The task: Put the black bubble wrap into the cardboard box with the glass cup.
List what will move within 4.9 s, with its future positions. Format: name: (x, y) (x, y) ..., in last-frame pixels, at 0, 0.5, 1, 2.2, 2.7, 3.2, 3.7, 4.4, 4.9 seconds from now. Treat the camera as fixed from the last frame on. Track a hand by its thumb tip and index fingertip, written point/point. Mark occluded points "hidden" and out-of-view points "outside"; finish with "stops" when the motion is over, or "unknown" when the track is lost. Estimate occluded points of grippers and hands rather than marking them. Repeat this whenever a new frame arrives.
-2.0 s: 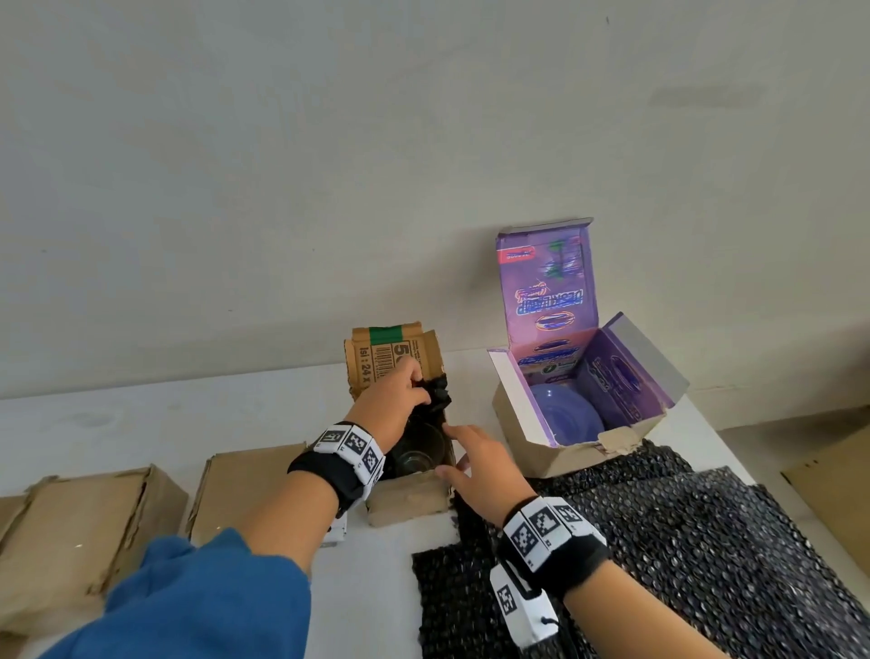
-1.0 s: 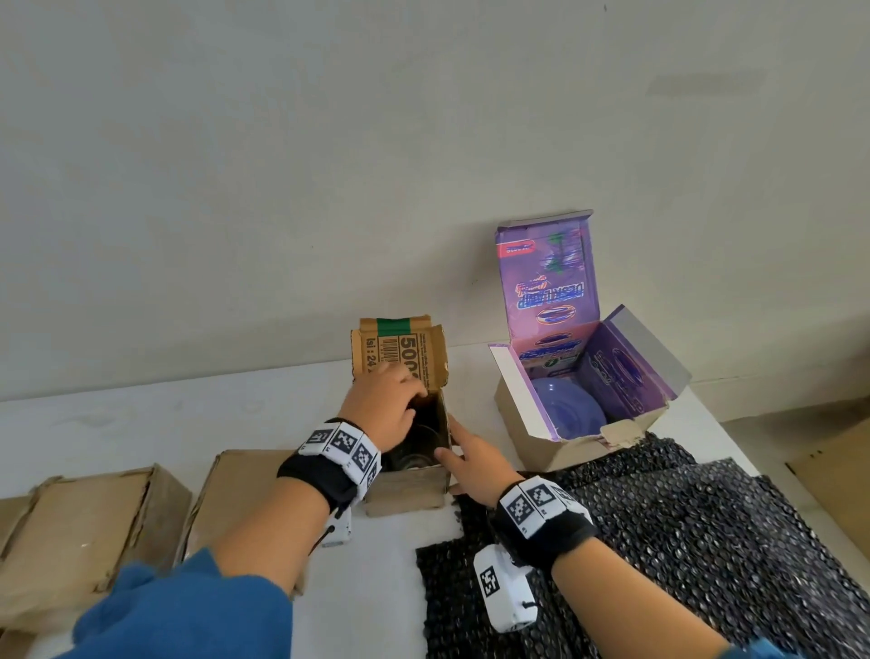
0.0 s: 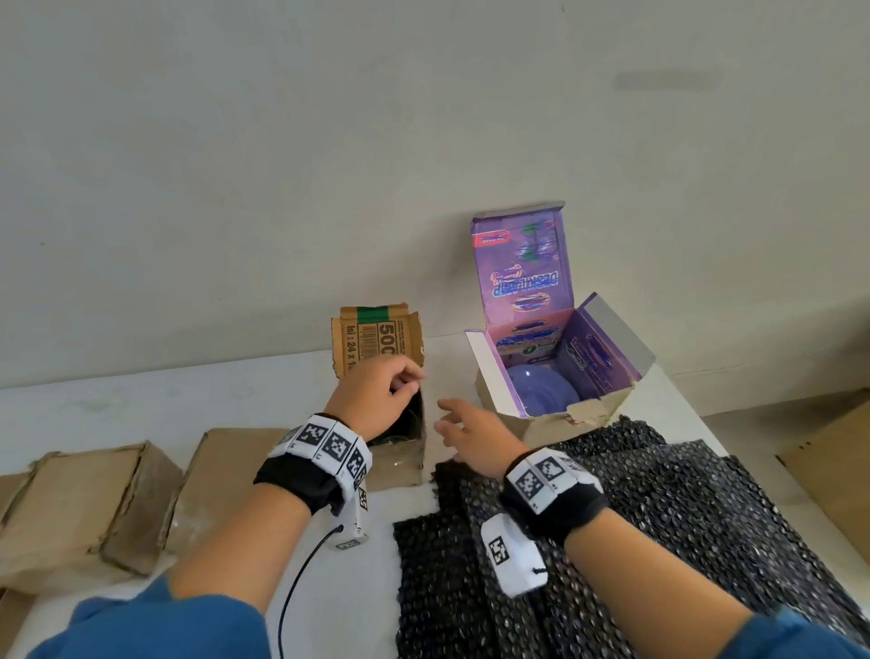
black bubble wrap sheet: hidden (590, 589) (591, 597) (672, 565) (552, 516) (391, 429) (382, 395) (383, 409) (381, 412)
left hand: (416, 381)/(426, 373) (552, 558)/(540, 550) (568, 585)/(520, 567) (643, 544)/(636, 542) (521, 514)/(472, 449) (366, 432)/(361, 366) (360, 379)/(344, 361) (372, 418)/(357, 384) (363, 424)/(367, 396)
right hand: (435, 421)/(437, 401) (621, 570)/(624, 558) (610, 581)/(613, 567) (685, 540)/(691, 486) (573, 492)/(597, 432) (411, 428)/(413, 368) (398, 363)/(410, 356) (383, 425)/(391, 377) (406, 431)/(390, 387)

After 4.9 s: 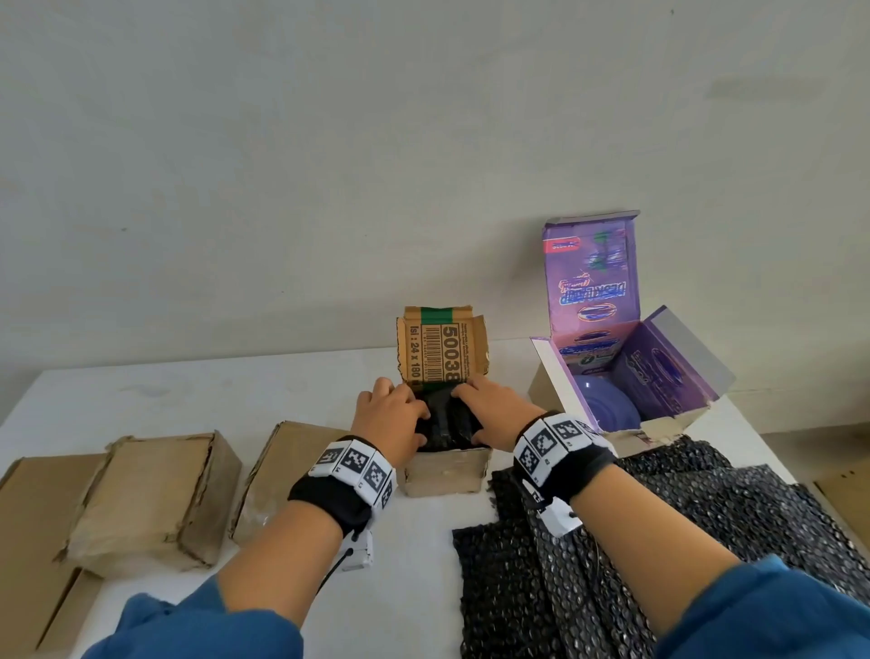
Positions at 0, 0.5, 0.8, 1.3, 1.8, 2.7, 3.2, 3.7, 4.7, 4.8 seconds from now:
black bubble wrap sheet: hidden hidden hidden hidden (642, 609) (707, 581) (741, 599) (751, 596) (520, 463) (509, 452)
left hand: (429, 427)/(431, 399) (430, 433)/(452, 390) (439, 424)/(447, 403) (450, 426)/(455, 409) (602, 573)/(588, 558) (656, 543)/(634, 533) (716, 594)/(667, 576) (739, 593)/(711, 594) (486, 470)/(480, 419) (466, 460)/(469, 422)
right hand: (472, 437)/(455, 391) (471, 431)/(451, 397) (468, 428)/(457, 405) (482, 440)/(461, 429) (696, 605)/(687, 580) (716, 581)/(702, 555) (787, 598)/(786, 545) (771, 594)/(762, 552) (558, 441)/(588, 399) (545, 432)/(557, 407)

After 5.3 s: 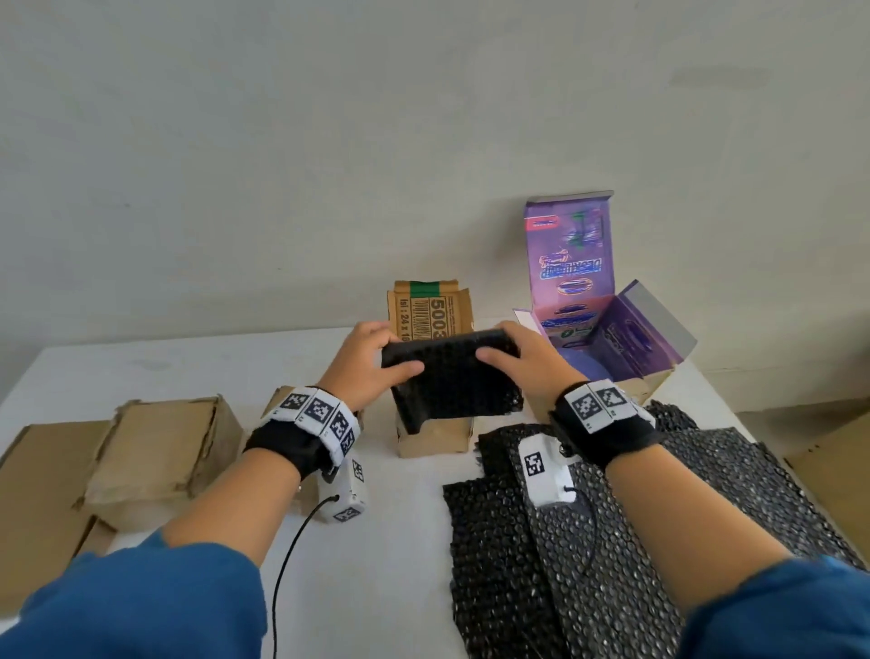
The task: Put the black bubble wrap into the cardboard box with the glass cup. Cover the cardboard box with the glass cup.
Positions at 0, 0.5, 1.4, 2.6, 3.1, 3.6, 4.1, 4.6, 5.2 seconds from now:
small brown cardboard box with printed lid: (435, 424) (435, 424) (435, 424) (435, 424) (435, 424) (435, 424) (435, 424) (437, 402) (436, 400)
black bubble wrap sheet: (454, 379) (441, 370) (433, 364) (436, 377) stops
left hand: (418, 365)/(406, 354) (429, 386)/(418, 366) (442, 399)/(426, 340) (431, 406)/(432, 355) (423, 405)/(436, 357) (422, 404)/(447, 355) (397, 327)/(380, 309) (392, 309)/(406, 328) (426, 362)/(420, 367)
right hand: (474, 354)/(479, 350) (431, 335)/(439, 319) (437, 405)/(437, 342) (450, 410)/(437, 354) (448, 400)/(438, 357) (455, 397)/(445, 367) (465, 340)/(483, 313) (489, 308)/(466, 327) (460, 378)/(468, 358)

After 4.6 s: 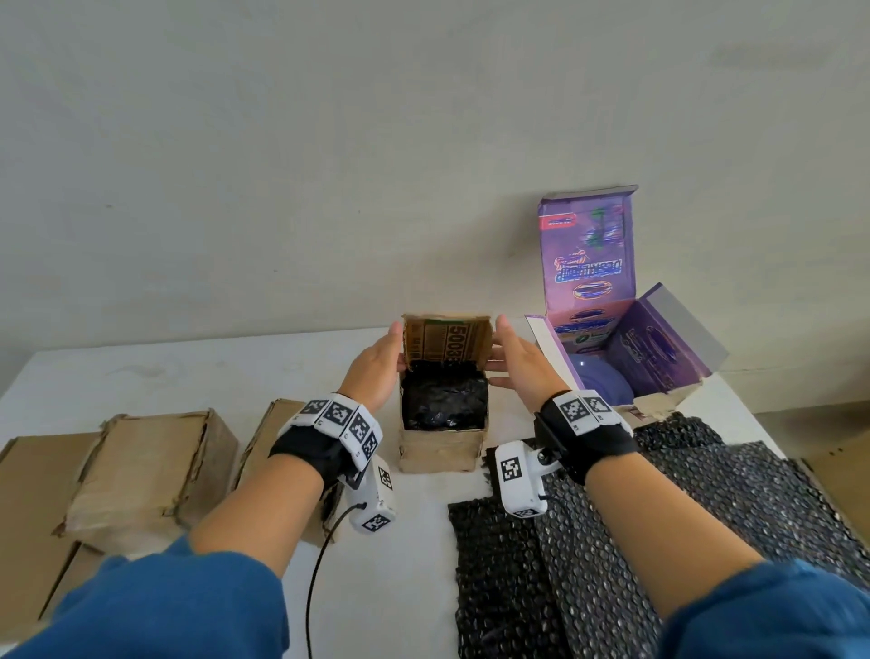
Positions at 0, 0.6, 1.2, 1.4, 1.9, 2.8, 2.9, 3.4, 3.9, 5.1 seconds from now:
small brown cardboard box with printed lid: (443, 417) (443, 415) (442, 418) (442, 419) (441, 419) (440, 418) (441, 418) (440, 419) (439, 417) (424, 409)
grey-black bubble wrap sheet: (639, 564) (639, 564) (639, 564) (639, 564) (639, 564) (639, 564) (639, 564) (639, 564) (639, 564) (712, 606)
left hand: (394, 319)/(410, 336) (431, 377)/(425, 379) (423, 423)/(420, 409) (422, 432)/(421, 417) (423, 440)/(415, 430) (424, 431)/(425, 429) (425, 431)/(425, 428) (427, 432)/(426, 430) (417, 448)/(419, 442) (589, 558)/(524, 517)
right hand: (501, 317)/(475, 337) (468, 393)/(477, 369) (472, 420)/(471, 408) (472, 426)/(472, 415) (475, 433)/(478, 437) (476, 435)/(470, 438) (472, 429)/(467, 427) (476, 441)/(471, 436) (472, 440)/(470, 443) (728, 588)/(708, 521)

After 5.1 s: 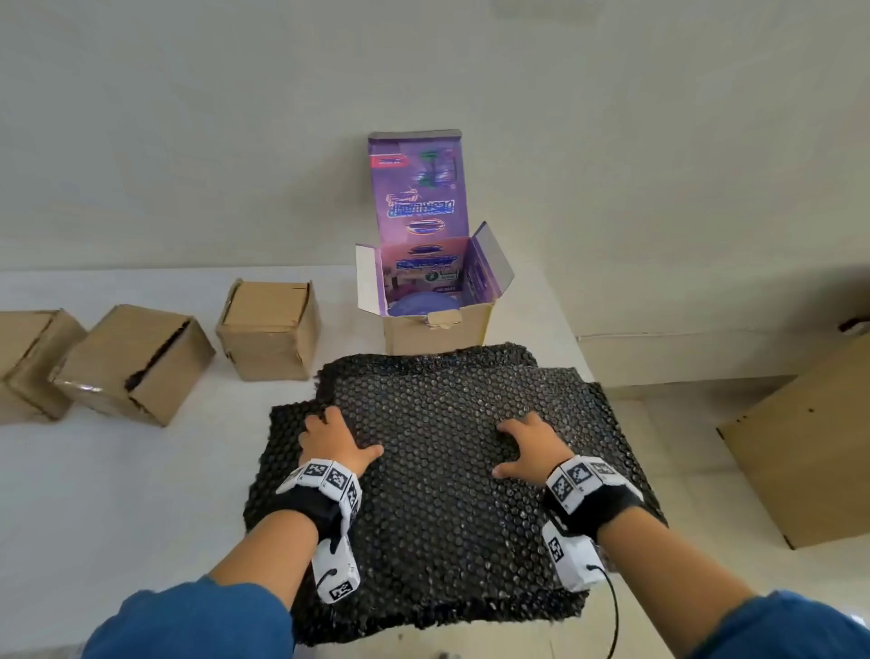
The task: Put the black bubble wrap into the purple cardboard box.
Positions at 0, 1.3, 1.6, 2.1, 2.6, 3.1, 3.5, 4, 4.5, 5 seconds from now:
grey-black bubble wrap sheet: (455, 476) (554, 467) (549, 464) (488, 440) (477, 393) (483, 330) (452, 255) (439, 248) (426, 279) (419, 295)
left hand: (381, 447)/(334, 414) (500, 434)/(466, 413) (502, 431)/(489, 433) (442, 381)/(452, 369) (428, 330)/(435, 311) (432, 325)/(420, 274) (408, 248)/(380, 225) (409, 265)/(394, 236) (411, 288)/(401, 277) (401, 285)/(393, 273)
right hand: (491, 472)/(500, 425) (583, 426)/(604, 395) (546, 458)/(551, 444) (515, 393)/(553, 356) (512, 358)/(533, 333) (520, 323)/(518, 293) (493, 215)/(511, 212) (470, 256)/(476, 236) (456, 283)/(448, 261) (423, 334)/(407, 287)

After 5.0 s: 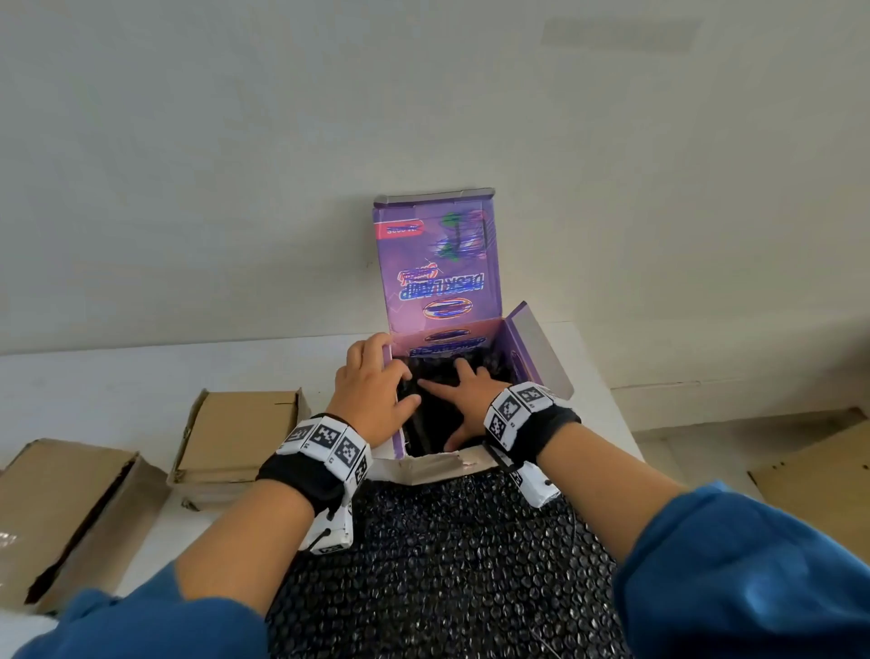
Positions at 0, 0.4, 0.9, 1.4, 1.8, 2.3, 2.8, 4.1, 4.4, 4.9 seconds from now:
large black bubble wrap sheet: (449, 584) (449, 584) (449, 584) (449, 584) (449, 584) (466, 596) (468, 597) (558, 566) (560, 577) (462, 528)
left hand: (420, 393)/(408, 372) (420, 393)/(408, 372) (419, 392)/(408, 373) (434, 464)/(425, 446) (378, 606)/(334, 571) (345, 644)/outside (301, 649)/(241, 620) (566, 633)/(497, 580) (555, 627)/(529, 621) (507, 589)/(520, 601)
right hand: (447, 449)/(423, 380) (428, 450)/(407, 411) (442, 420)/(442, 390) (532, 485)/(537, 486) outside/(542, 595) outside/(539, 594) outside/(540, 588) (709, 620)/(708, 587) (728, 621)/(736, 579) (518, 573)/(479, 551)

